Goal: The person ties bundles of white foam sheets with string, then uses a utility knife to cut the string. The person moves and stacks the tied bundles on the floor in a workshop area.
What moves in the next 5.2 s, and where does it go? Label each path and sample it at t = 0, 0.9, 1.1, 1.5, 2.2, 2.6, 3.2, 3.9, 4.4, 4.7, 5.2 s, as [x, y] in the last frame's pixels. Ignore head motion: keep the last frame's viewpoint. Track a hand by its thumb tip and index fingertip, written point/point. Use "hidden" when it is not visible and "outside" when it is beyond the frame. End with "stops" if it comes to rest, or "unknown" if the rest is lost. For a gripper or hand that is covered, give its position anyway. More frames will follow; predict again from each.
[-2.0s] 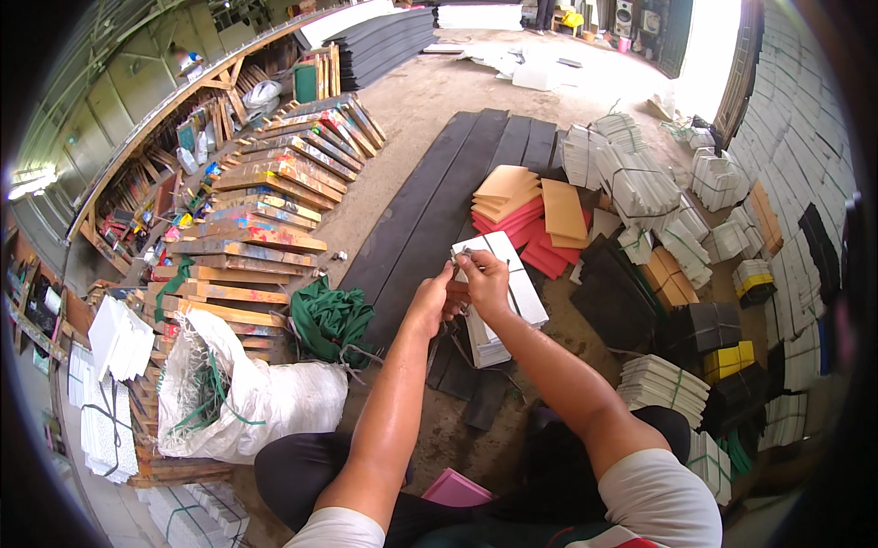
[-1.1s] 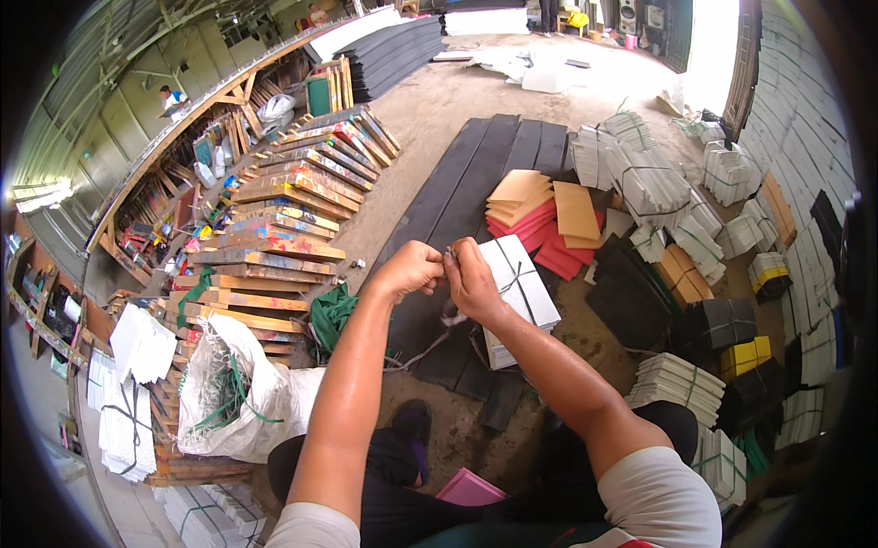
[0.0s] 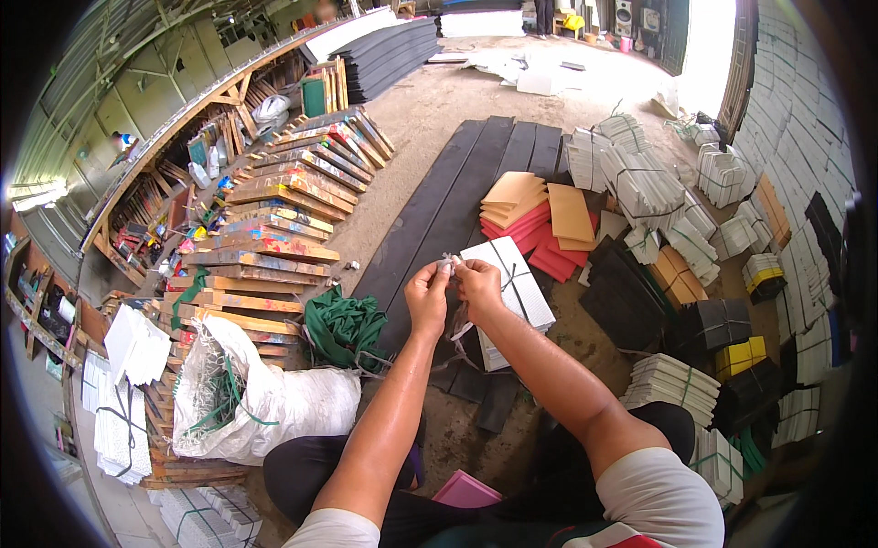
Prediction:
grey fabric string: [458, 329] [464, 329] [467, 334] [462, 338] [467, 330] [459, 326] [451, 292] [480, 240] [458, 220] [432, 276] [454, 277]
left hand: [447, 266]/[451, 262] [440, 270]/[445, 269] [445, 275]/[446, 273] [451, 280]/[450, 277] [448, 279]/[448, 277] [419, 265]/[426, 272] [446, 230]/[436, 256] [493, 250]/[498, 262] [434, 227]/[455, 249] [507, 280]/[505, 225] [454, 215]/[437, 221]
right hand: [453, 258]/[454, 268] [446, 274]/[445, 278] [449, 277]/[449, 279] [457, 278]/[457, 276] [453, 279]/[450, 285] [454, 273]/[461, 270] [458, 232]/[467, 224] [485, 171]/[463, 177] [545, 192]/[543, 200] [494, 242]/[483, 238] [470, 273]/[453, 275]

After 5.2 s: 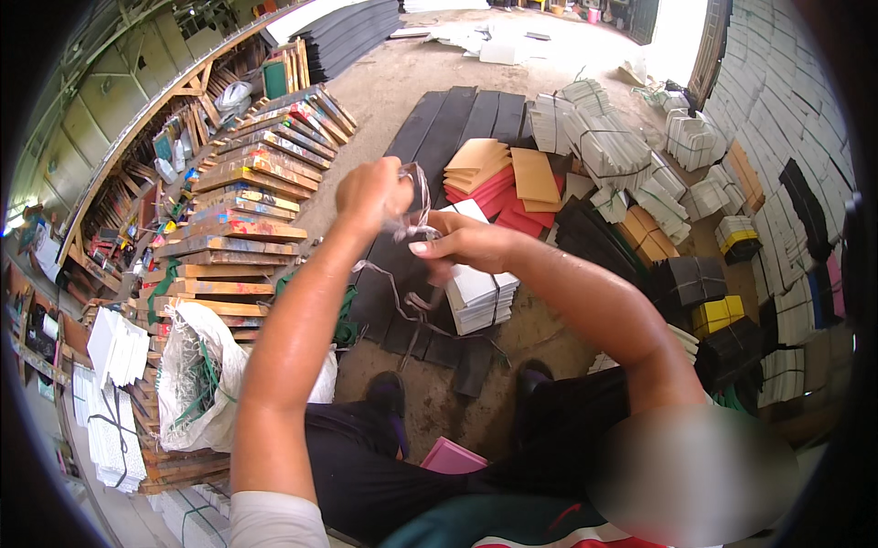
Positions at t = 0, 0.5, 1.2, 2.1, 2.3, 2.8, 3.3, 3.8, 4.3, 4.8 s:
grey fabric string: [412, 240] [505, 163] [507, 236] [460, 337] [460, 337] [460, 337] [460, 337] [460, 337] [460, 337] [499, 342]
white foam bundle with dark string: [479, 281] [479, 281] [479, 281] [469, 271] [470, 270] [450, 258] [463, 277] [464, 282] [456, 333] [447, 293]
left hand: [406, 176]/[391, 185] [245, 184]/[231, 208] [298, 275]/[273, 282] [426, 268]/[459, 277] [430, 264]/[460, 265] [407, 260]/[423, 255] [419, 261]/[439, 252] [419, 235]/[448, 233] [425, 292]/[449, 294] [414, 361]/[411, 342]
right hand: [423, 229]/[409, 235] [701, 184]/[705, 199] [739, 196]/[753, 202] [498, 237]/[488, 255] [490, 243]/[470, 251] [477, 230]/[464, 224] [485, 244]/[466, 244] [477, 237]/[460, 246] [459, 291]/[450, 304] [500, 346]/[495, 336]

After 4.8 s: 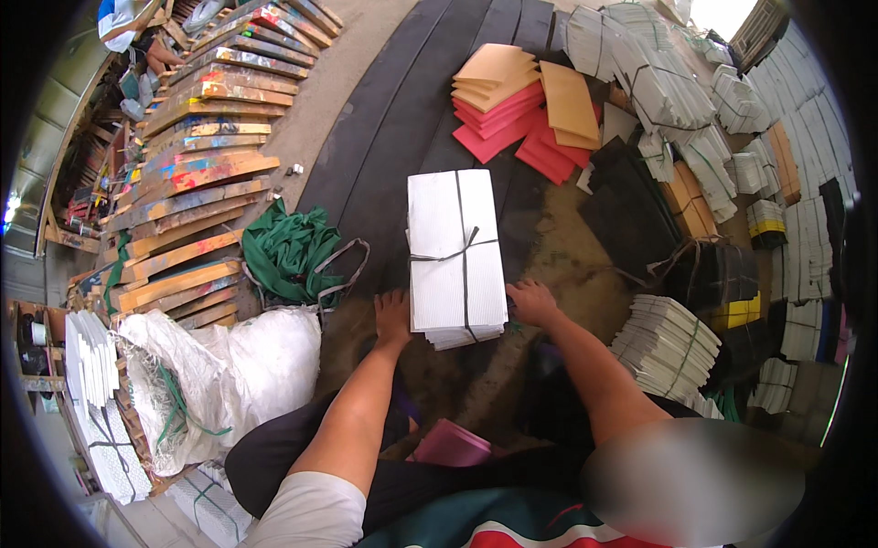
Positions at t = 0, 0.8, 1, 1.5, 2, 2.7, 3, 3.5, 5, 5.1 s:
grey fabric string: [513, 304] [550, 252] [548, 270] [545, 293] [490, 253] [495, 249] [497, 242] [530, 255] stops
white foam bundle with dark string: [457, 258] [457, 258] [457, 258] [441, 244] [435, 254] [433, 255] [433, 255] [427, 255] [459, 261] [459, 261]
left hand: [412, 316]/[408, 293] [398, 286]/[394, 284] [404, 259]/[397, 253] [411, 246]/[416, 243] [416, 220]/[420, 220] [394, 294]/[389, 289] [384, 273]/[377, 267] [411, 236]/[417, 238] [588, 295]/[589, 313] [588, 288]/[592, 310]
right hand: [513, 306]/[508, 292] [511, 253]/[512, 252] [499, 247]/[507, 250] [490, 256]/[494, 256] [491, 250]/[496, 253] [505, 243]/[508, 243] [504, 237]/[509, 234] [468, 234]/[466, 247] [683, 344]/[680, 363] [686, 345]/[684, 366]

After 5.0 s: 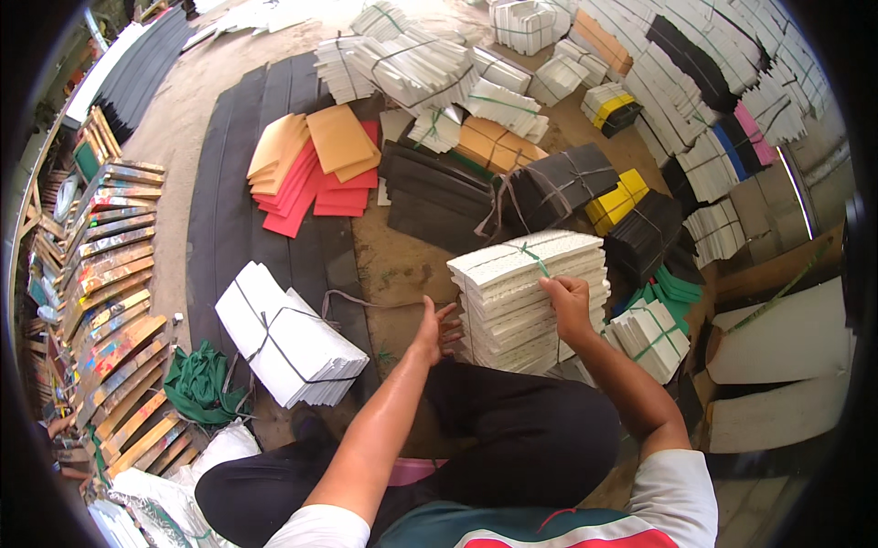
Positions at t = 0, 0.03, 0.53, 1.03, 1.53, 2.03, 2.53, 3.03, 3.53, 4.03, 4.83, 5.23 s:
textured white foam bundle with green string: [528, 297] [525, 286] [445, 237] [441, 248] [403, 237] [397, 236] [397, 230] [407, 235] [407, 239] [382, 218] [308, 34] outside
white foam bundle with green string: [648, 341] [648, 341] [648, 341] [648, 341] [648, 341] [648, 341] [622, 345] [625, 339] [536, 239] [495, 195] outside outside
left hand: [430, 290]/[454, 300] [423, 285]/[453, 296] [401, 299]/[396, 280] [411, 272]/[408, 272] [389, 273]/[373, 260] [409, 275]/[355, 253] [478, 296]/[475, 271] [425, 268]/[386, 236] [396, 250]/[374, 259] [385, 221]/[356, 235] [318, 31]/[270, 81] outside
right hand: [542, 277]/[554, 295] [541, 278]/[555, 297] [500, 245]/[515, 262] [495, 242]/[480, 246] [454, 219]/[425, 228] [462, 270]/[471, 258] [634, 317]/[632, 309] [623, 303]/[629, 302] [575, 192]/[575, 198] [523, 162]/[534, 163] [544, 69]/[553, 76] outside

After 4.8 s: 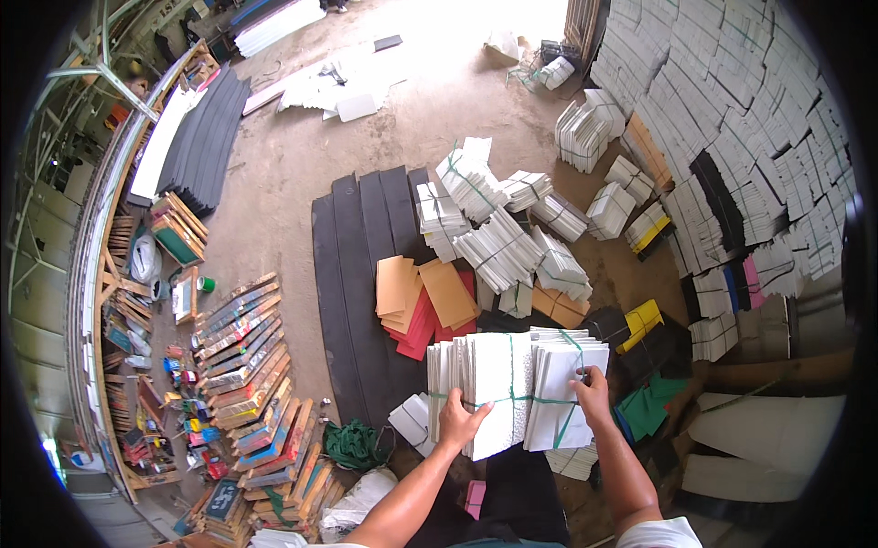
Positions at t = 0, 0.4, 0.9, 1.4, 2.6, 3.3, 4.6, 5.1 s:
textured white foam bundle with green string: [483, 392] [484, 313] [398, 217] [320, 124] [344, 77] [341, 55] hidden hidden
white foam bundle with green string: [565, 389] [576, 318] [494, 230] [394, 136] [407, 66] [407, 66] [407, 66] hidden
left hand: [492, 406]/[464, 398] [497, 325]/[465, 317] [407, 219]/[387, 222] [323, 126]/[314, 130] [336, 79]/[332, 84] [345, 67]/[347, 74] [390, 89]/[385, 100] [489, 61]/[485, 67]
right hand: [571, 385]/[577, 376] [572, 324]/[578, 309] [483, 223]/[492, 210] [380, 122]/[393, 119] [362, 76]/[373, 86] [343, 75]/[348, 79] [372, 109]/[376, 117] [469, 89]/[472, 100]

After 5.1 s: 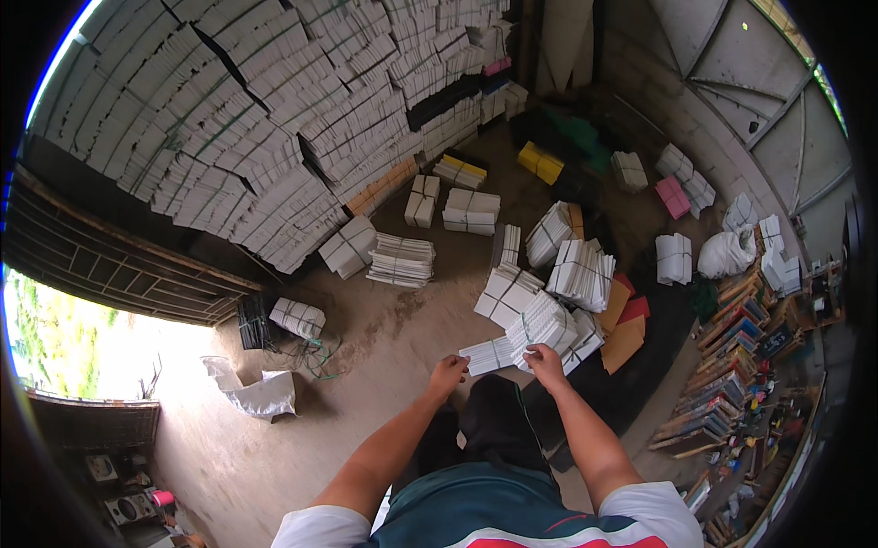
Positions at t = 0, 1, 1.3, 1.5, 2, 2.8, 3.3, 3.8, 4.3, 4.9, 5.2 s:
white foam bundle with green string: [471, 211] [471, 211] [471, 211] [476, 211] [482, 196] [495, 200] [506, 213] [522, 204] [522, 188] [571, 182] [583, 177]
narrow white foam bundle with dark string: [423, 201] [423, 201] [423, 201] [423, 200] [424, 201] [437, 197] [487, 183] [530, 185] [535, 173] [601, 174] [619, 181]
black, yellow and white foam bundle: [460, 171] [460, 171] [460, 171] [460, 171] [460, 171] [460, 171] [460, 171] [460, 171] [465, 177] [543, 118] [597, 119]
left hand: [467, 357]/[468, 363] [430, 221]/[424, 221] [433, 220]/[415, 213] [430, 220]/[415, 214] [433, 216]/[415, 215] [434, 203]/[432, 210] [486, 206]/[484, 206] [465, 183]/[457, 181] [466, 171]/[461, 179] [548, 120]/[536, 123] [600, 123]/[586, 120]
right hand: [524, 356]/[527, 350] [473, 224]/[471, 222] [470, 226]/[470, 223] [470, 224]/[473, 225] [480, 217]/[486, 213] [480, 206]/[482, 199] [485, 211]/[488, 209] [519, 204]/[523, 208] [528, 193]/[533, 198] [586, 182]/[589, 195] [604, 191]/[605, 197]

